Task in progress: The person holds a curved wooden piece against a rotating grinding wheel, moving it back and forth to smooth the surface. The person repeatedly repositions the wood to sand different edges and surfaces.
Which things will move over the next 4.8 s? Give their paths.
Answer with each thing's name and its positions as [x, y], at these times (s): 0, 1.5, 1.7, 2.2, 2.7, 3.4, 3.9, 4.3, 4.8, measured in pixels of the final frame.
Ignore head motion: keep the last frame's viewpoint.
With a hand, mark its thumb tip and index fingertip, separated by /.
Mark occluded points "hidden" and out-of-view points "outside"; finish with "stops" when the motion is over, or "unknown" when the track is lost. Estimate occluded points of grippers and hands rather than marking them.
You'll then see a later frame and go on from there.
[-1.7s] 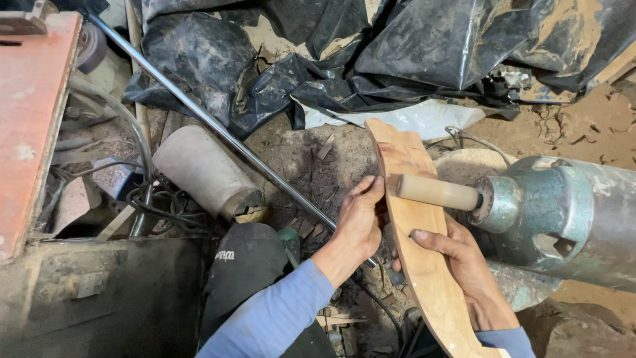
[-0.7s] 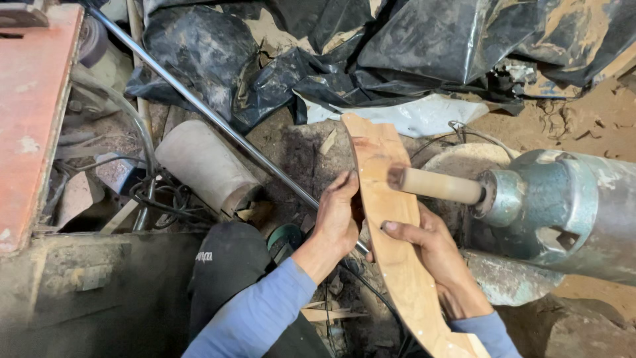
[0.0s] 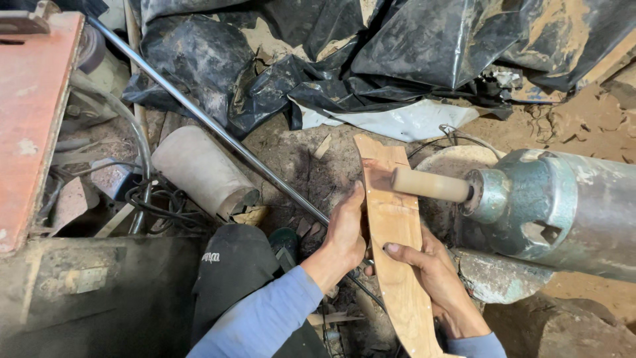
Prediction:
curved wooden piece: [399, 253] [411, 237] [427, 240] [426, 238] [417, 237] [421, 236] [400, 236] [399, 246] [411, 235]
left hand: [358, 186]/[380, 185] [369, 159]/[403, 163] [386, 162]/[421, 166] [385, 161]/[422, 166] [376, 162]/[412, 162] [379, 162]/[424, 164] [360, 167]/[387, 168] [359, 178]/[387, 180] [370, 164]/[400, 163]
right hand: [389, 248]/[386, 217] [404, 226]/[395, 204] [420, 229]/[410, 212] [421, 228]/[411, 212] [411, 228]/[403, 205] [414, 226]/[406, 203] [393, 228]/[385, 209] [393, 243]/[388, 217] [403, 226]/[396, 209]

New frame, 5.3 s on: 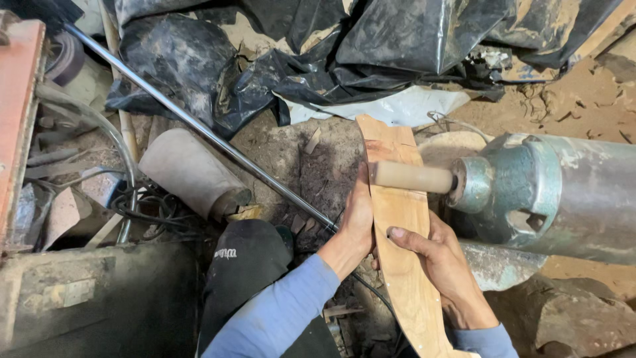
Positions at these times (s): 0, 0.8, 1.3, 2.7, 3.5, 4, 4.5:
curved wooden piece: [403, 240] [404, 234] [404, 237] [423, 240] [422, 270] [416, 244] [405, 251]
left hand: [361, 167]/[394, 166] [362, 166]/[394, 165] [362, 167]/[398, 167] [381, 172]/[423, 175] [379, 199]/[413, 197] [378, 173]/[409, 173] [369, 177]/[401, 177]
right hand: [394, 236]/[389, 215] [394, 229]/[389, 207] [394, 230]/[390, 210] [414, 235]/[406, 219] [414, 270]/[410, 251] [406, 238]/[400, 221] [399, 248]/[396, 223]

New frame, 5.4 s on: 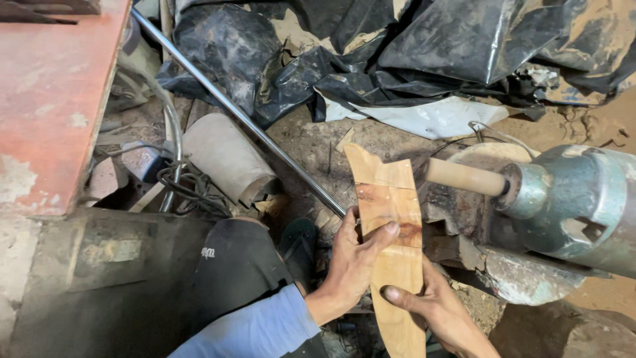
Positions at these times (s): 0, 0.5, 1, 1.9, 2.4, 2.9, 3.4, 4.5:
curved wooden piece: [396, 271] [405, 268] [430, 251] [444, 231] [442, 243] [442, 223] [442, 226] [429, 242]
left hand: [394, 227]/[384, 209] [400, 241]/[391, 207] [393, 185]/[411, 186] [402, 169]/[418, 165] [403, 181]/[418, 179] [403, 163]/[419, 162] [404, 168]/[420, 165] [398, 173]/[412, 178]
right hand: [388, 292]/[395, 252] [400, 291]/[398, 252] [422, 239]/[412, 226] [438, 220]/[429, 207] [436, 235]/[426, 221] [435, 214]/[425, 201] [434, 222]/[426, 205] [420, 233]/[418, 208]

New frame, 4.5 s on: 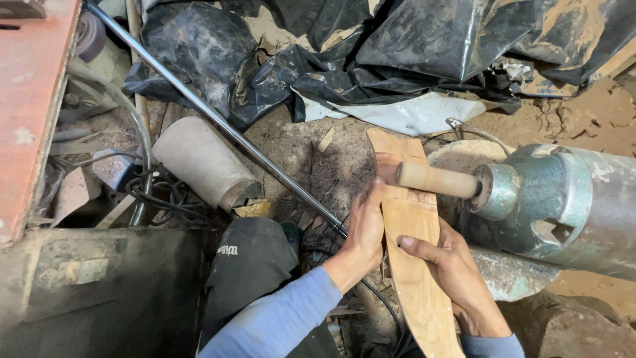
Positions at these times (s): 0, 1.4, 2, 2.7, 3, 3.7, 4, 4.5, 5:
curved wooden piece: [413, 249] [393, 261] [384, 265] [374, 257] [379, 254] [403, 271] [430, 253] [439, 235] [437, 253]
left hand: [380, 177]/[395, 181] [388, 213]/[380, 201] [376, 218]/[369, 202] [389, 234]/[362, 202] [366, 217]/[349, 198] [367, 202]/[377, 200] [393, 186]/[406, 182] [402, 184]/[410, 166] [402, 186]/[412, 183]
right hand: [403, 241]/[402, 213] [385, 260]/[383, 229] [374, 272]/[380, 228] [372, 277]/[378, 230] [378, 275]/[396, 255] [399, 266]/[390, 245] [425, 246]/[415, 232] [434, 227]/[422, 217] [433, 252]/[425, 228]

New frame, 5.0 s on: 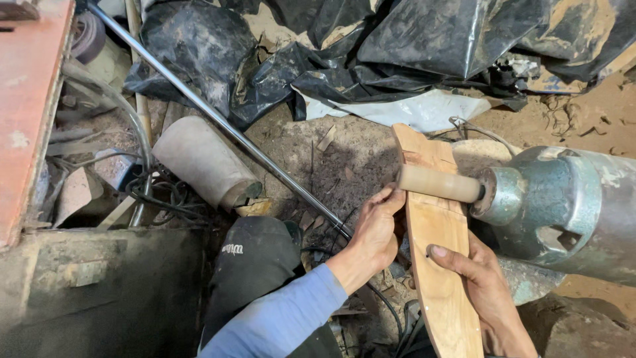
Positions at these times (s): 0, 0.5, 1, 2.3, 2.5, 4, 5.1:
curved wooden piece: [439, 254] [439, 268] [438, 242] [418, 284] [412, 287] [412, 285] [426, 272]
left hand: [404, 185]/[414, 182] [402, 200]/[413, 196] [401, 179]/[408, 177] [384, 213]/[393, 213] [384, 215]/[394, 213] [376, 196]/[398, 204] [385, 191]/[401, 180]
right hand: [435, 252]/[427, 228] [434, 269]/[428, 243] [433, 240]/[426, 217] [415, 286]/[412, 260] [405, 292]/[407, 260] [402, 280]/[407, 251] [415, 264]/[418, 231]

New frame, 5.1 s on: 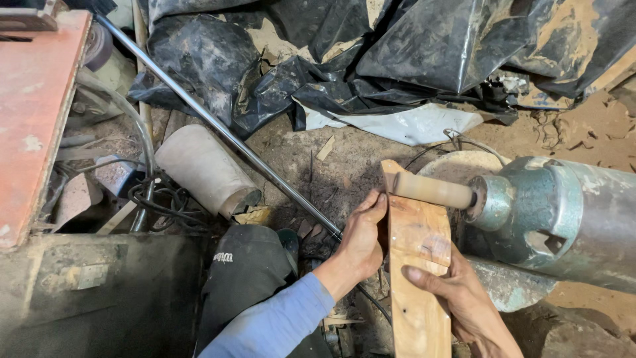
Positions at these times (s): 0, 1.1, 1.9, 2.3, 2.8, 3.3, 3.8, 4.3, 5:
curved wooden piece: [420, 276] [385, 281] [436, 273] [434, 271] [418, 268] [426, 270] [433, 271] [428, 270] [414, 266]
left hand: [382, 198]/[397, 187] [349, 196]/[353, 190] [395, 195]/[407, 186] [396, 195]/[407, 188] [373, 193]/[380, 184] [383, 192]/[393, 186] [394, 194]/[404, 184] [389, 193]/[400, 183] [370, 192]/[381, 186]
right hand: [410, 268]/[413, 237] [392, 280]/[397, 254] [429, 263]/[420, 239] [431, 260]/[420, 238] [411, 254]/[407, 233] [418, 256]/[411, 234] [429, 260]/[418, 237] [422, 257]/[411, 234] [410, 252]/[405, 232]

